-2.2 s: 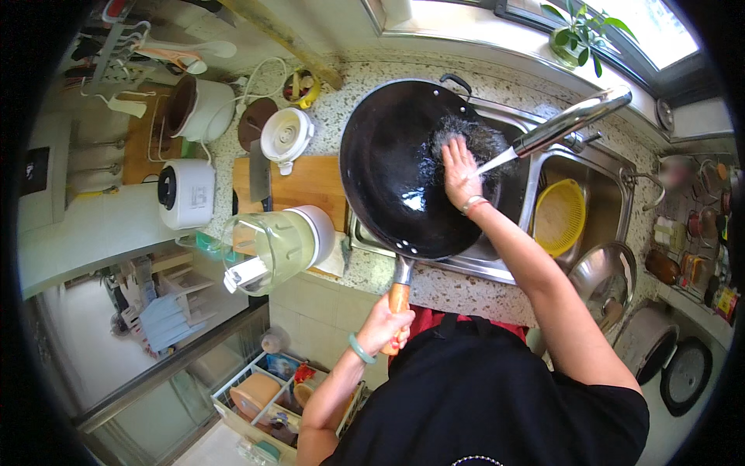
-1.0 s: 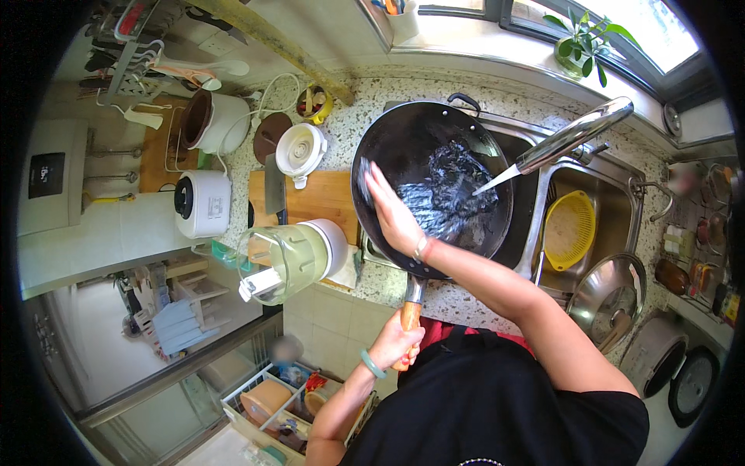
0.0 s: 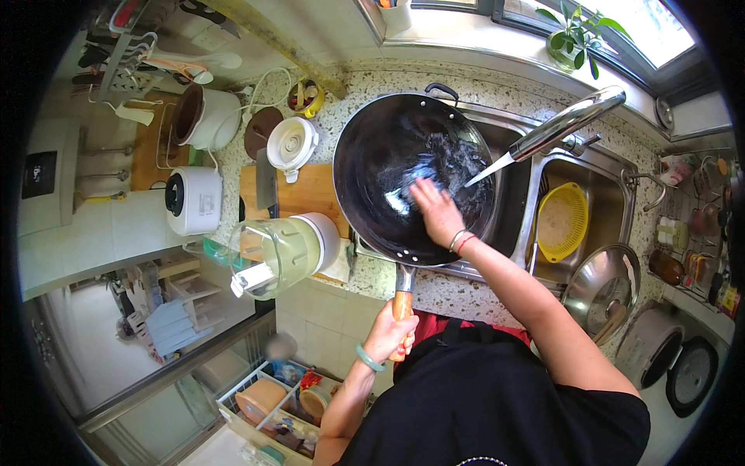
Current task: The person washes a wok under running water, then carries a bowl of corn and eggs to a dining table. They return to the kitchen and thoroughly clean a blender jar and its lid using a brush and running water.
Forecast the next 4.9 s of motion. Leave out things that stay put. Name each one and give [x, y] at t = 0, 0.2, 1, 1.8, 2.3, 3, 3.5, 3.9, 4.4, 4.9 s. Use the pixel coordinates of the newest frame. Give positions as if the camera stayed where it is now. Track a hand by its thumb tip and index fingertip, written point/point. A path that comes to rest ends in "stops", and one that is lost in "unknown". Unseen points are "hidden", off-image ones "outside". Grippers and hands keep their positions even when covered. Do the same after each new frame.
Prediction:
black wok with wooden handle: [413, 181] [413, 180] [398, 169] [408, 165] [422, 167] [429, 179] [431, 187] [425, 189] [420, 194] [414, 192]
left hand: [418, 319]/[410, 310] [418, 321]/[412, 311] [404, 314]/[394, 305] [404, 314]/[391, 309] [407, 313]/[395, 308] [387, 309]/[377, 300] [387, 308]/[376, 300] [388, 313]/[379, 304] [390, 316]/[380, 309] [382, 319]/[374, 310]
right hand: [428, 209]/[412, 185] [443, 173]/[436, 148] [470, 223]/[460, 210] [604, 132]/[596, 124] [466, 212]/[473, 185] [456, 246]/[483, 217] [462, 256]/[485, 229] unknown

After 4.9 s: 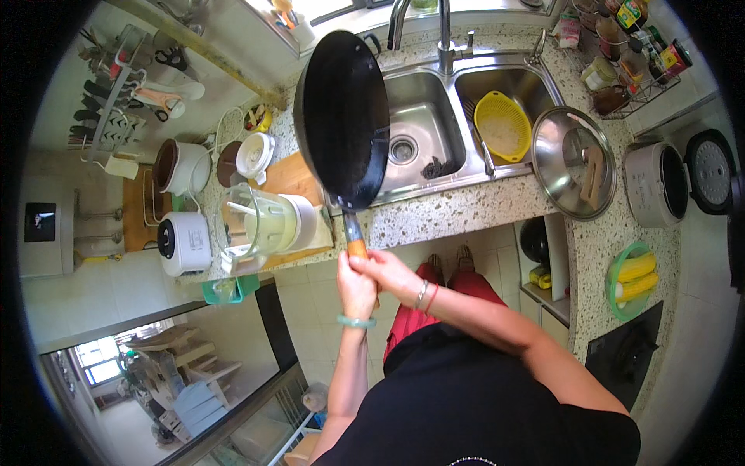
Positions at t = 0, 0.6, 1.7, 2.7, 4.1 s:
black wok with wooden handle: [343, 121] [380, 163] [653, 346] [652, 366] [650, 361]
left hand: [369, 256]/[359, 251] [396, 290]/[398, 288] [571, 420]/[571, 417] [599, 399]/[599, 398] [599, 392]/[595, 393]
right hand: [350, 257]/[347, 262] [390, 261]/[373, 278] [594, 409]/[577, 394] [617, 398]/[608, 380] [615, 396]/[606, 378]

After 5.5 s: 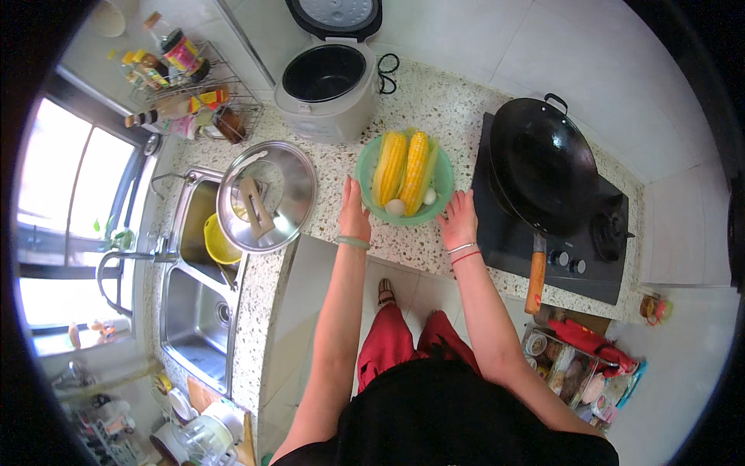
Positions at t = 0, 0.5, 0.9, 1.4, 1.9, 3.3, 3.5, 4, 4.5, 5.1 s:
green bowl of corn and eggs: [405, 177] [405, 182] [386, 215] [317, 368] outside outside outside outside outside outside
left hand: [352, 182]/[350, 178] [365, 189]/[357, 176] [341, 238]/[330, 221] [304, 400]/[288, 390] outside outside outside outside outside outside
right hand: [471, 189]/[456, 190] [459, 189]/[445, 182] [448, 205]/[433, 195] [355, 331]/[337, 317] outside/[284, 462] outside outside outside outside outside

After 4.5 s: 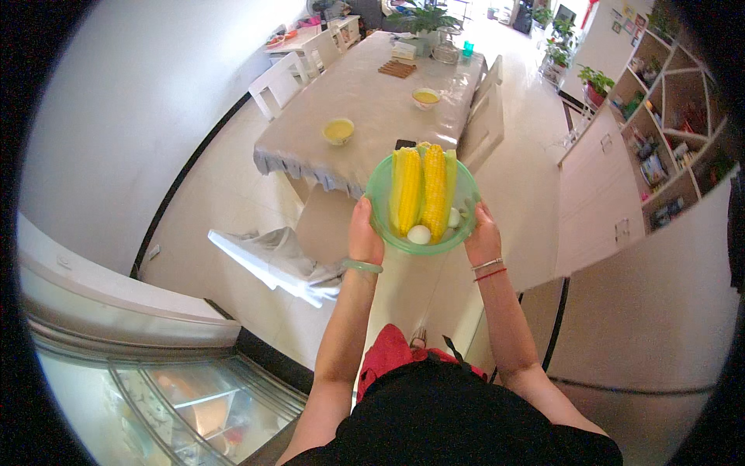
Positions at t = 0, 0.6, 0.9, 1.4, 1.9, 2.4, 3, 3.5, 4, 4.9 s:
green bowl of corn and eggs: [423, 200] [386, 114] [376, 105] [370, 110] [365, 102] [365, 102] hidden hidden hidden hidden
left hand: [363, 198]/[375, 188] [348, 114]/[356, 112] [341, 103]/[351, 105] [335, 106]/[347, 110] [313, 104]/[329, 96] [235, 284]/[228, 248] outside unknown
right hand: [475, 206]/[468, 194] [424, 116]/[420, 112] [407, 106]/[406, 105] [399, 109]/[396, 110] [406, 78]/[384, 83] [299, 139]/[264, 163] outside outside unknown

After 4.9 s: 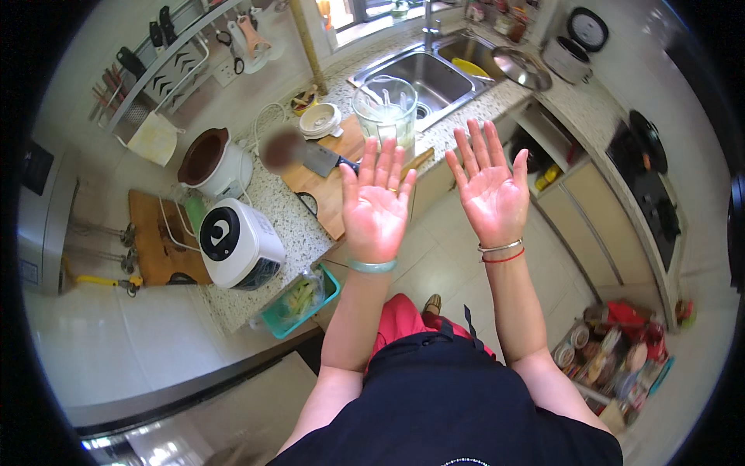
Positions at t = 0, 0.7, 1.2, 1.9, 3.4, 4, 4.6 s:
white plastic spoon: [387, 103] [387, 103] [387, 103] [387, 103] [371, 121] [371, 102] [370, 118]
left hand: [339, 166]/[372, 139] [355, 55]/[371, 42] [408, 64]/[413, 60] [399, 46]/[391, 45] [367, 132]/[357, 135] [367, 144]/[364, 147] [370, 143]/[370, 147]
right hand: [527, 150]/[487, 122] [488, 50]/[461, 40] [447, 47]/[424, 48] [388, 40]/[383, 52] [363, 112]/[365, 117] [372, 94]/[370, 104] [360, 107]/[366, 112]

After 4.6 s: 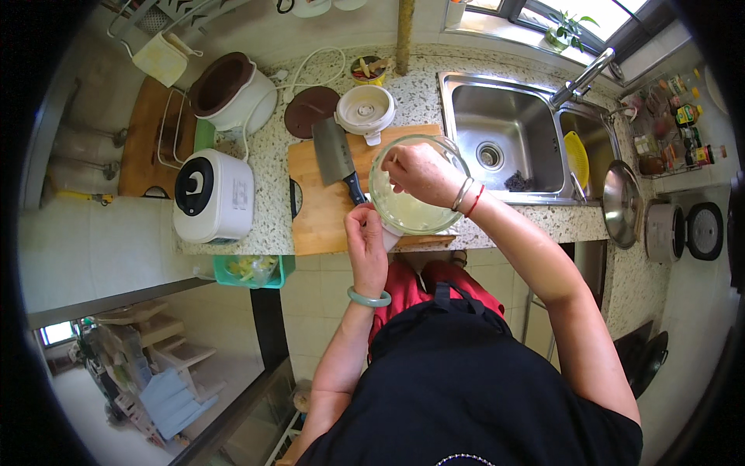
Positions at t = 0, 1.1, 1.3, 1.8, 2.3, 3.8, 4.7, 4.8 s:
white plastic spoon: [393, 183] [440, 168] [444, 177] [440, 181] [432, 171] [390, 211] [423, 221] [415, 224]
left hand: [371, 216]/[373, 212] [421, 232]/[354, 186] [425, 231]/[358, 188] [423, 229]/[357, 189] [422, 230]/[359, 189] [419, 243]/[357, 200] [417, 243]/[371, 221] [418, 243]/[377, 228]
right hand: [389, 164]/[396, 170] [458, 145]/[466, 146] [459, 150]/[465, 151] [450, 160]/[456, 160] [444, 164]/[448, 161] [394, 207]/[392, 205] [439, 223]/[432, 220] [428, 225]/[422, 223]

